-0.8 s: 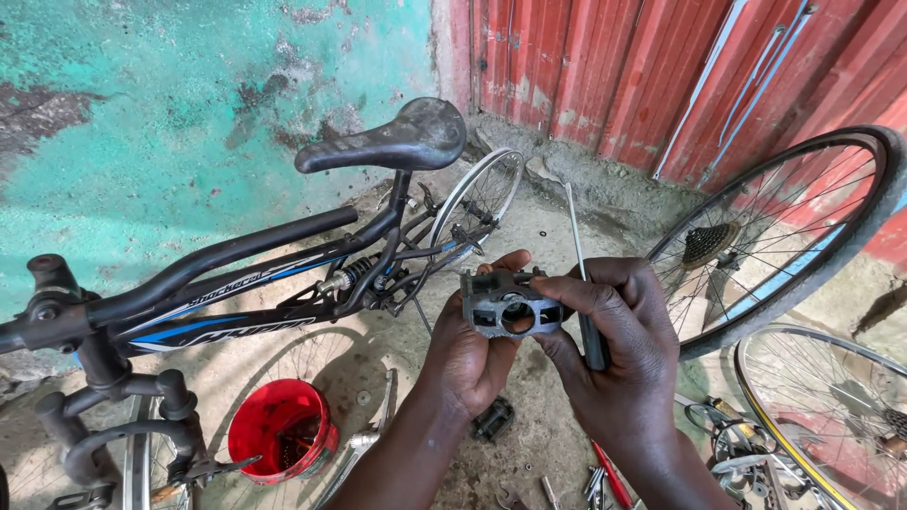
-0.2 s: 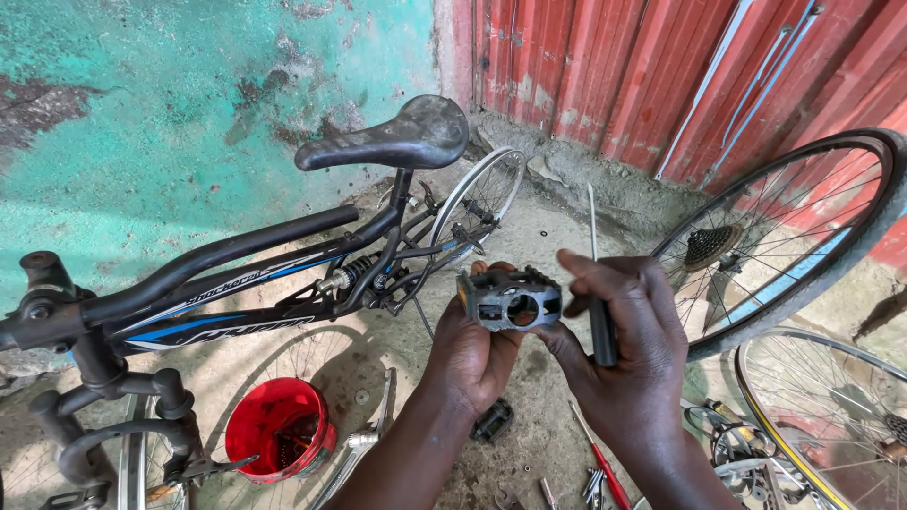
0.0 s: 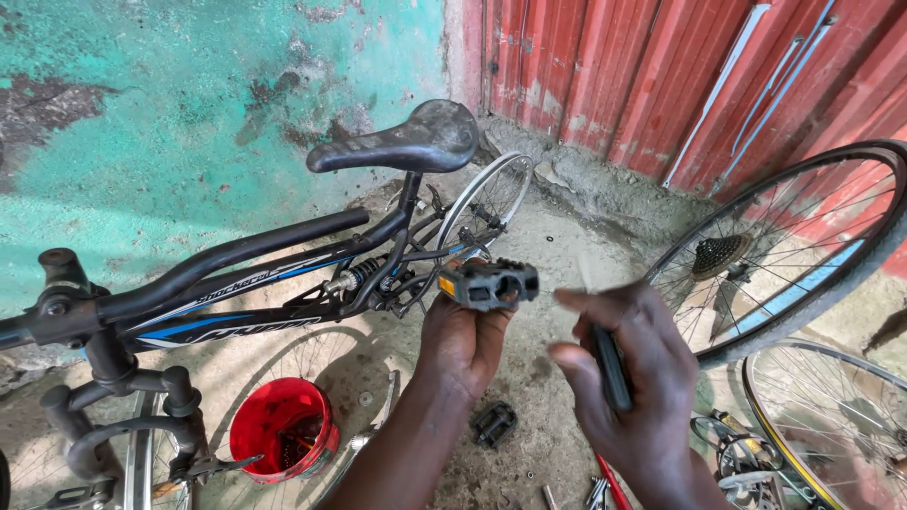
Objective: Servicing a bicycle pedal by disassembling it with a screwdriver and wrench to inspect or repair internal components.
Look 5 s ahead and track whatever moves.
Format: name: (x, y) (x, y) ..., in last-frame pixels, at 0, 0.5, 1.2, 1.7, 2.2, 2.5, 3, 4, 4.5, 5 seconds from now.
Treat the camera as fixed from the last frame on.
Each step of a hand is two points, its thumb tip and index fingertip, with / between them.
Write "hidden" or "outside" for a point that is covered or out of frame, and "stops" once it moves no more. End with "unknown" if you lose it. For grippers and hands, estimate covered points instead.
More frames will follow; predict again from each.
black bicycle pedal with orange reflector: (488, 285) (488, 291) (498, 300) (492, 288) (478, 292) (481, 290) (482, 288) (456, 298) (455, 298) (457, 305)
black-handled screwdriver: (604, 344) (570, 372) (575, 357) (583, 369) (543, 397) (536, 377) (546, 379) (496, 395) stops
left hand: (483, 269)/(483, 262) (477, 270)/(481, 262) (465, 270)/(488, 266) (477, 276)/(478, 262) (457, 280)/(463, 269) (451, 271)/(466, 262) (446, 257)/(471, 259) (435, 270)/(455, 271) (440, 266)/(450, 266) (436, 266)/(446, 272)
right hand: (552, 351)/(565, 296) (534, 359)/(532, 356) (536, 341)/(538, 349) (545, 365)/(544, 366) (530, 391)/(508, 360) (523, 381)/(506, 352) (524, 366)/(506, 364) (476, 389)/(464, 364) (478, 389)/(468, 369) (477, 383)/(463, 373)

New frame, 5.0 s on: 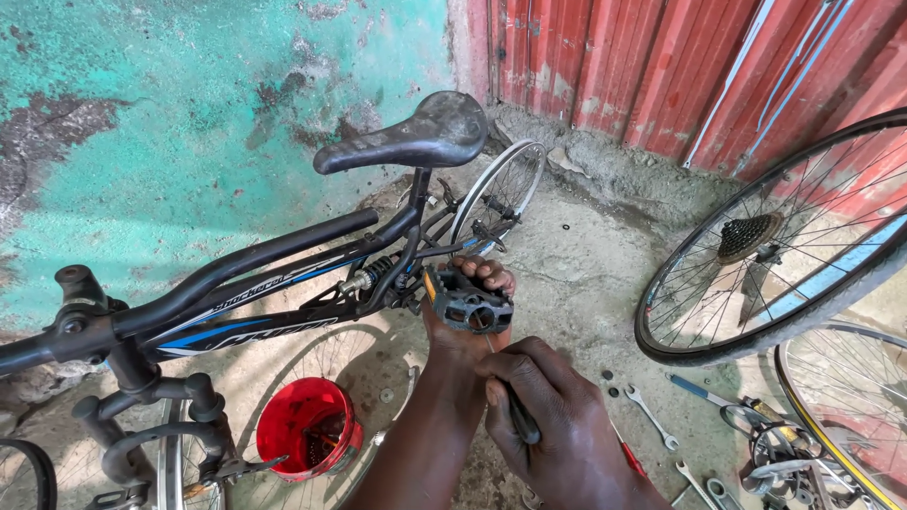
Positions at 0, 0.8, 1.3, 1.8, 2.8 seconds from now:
black-handled screwdriver: (512, 401) (509, 378) (525, 380) (529, 383) (499, 385)
right hand: (493, 385)/(478, 375) (471, 406)/(451, 338) (507, 374)/(499, 338) (506, 366)/(505, 304) (498, 403)/(507, 304)

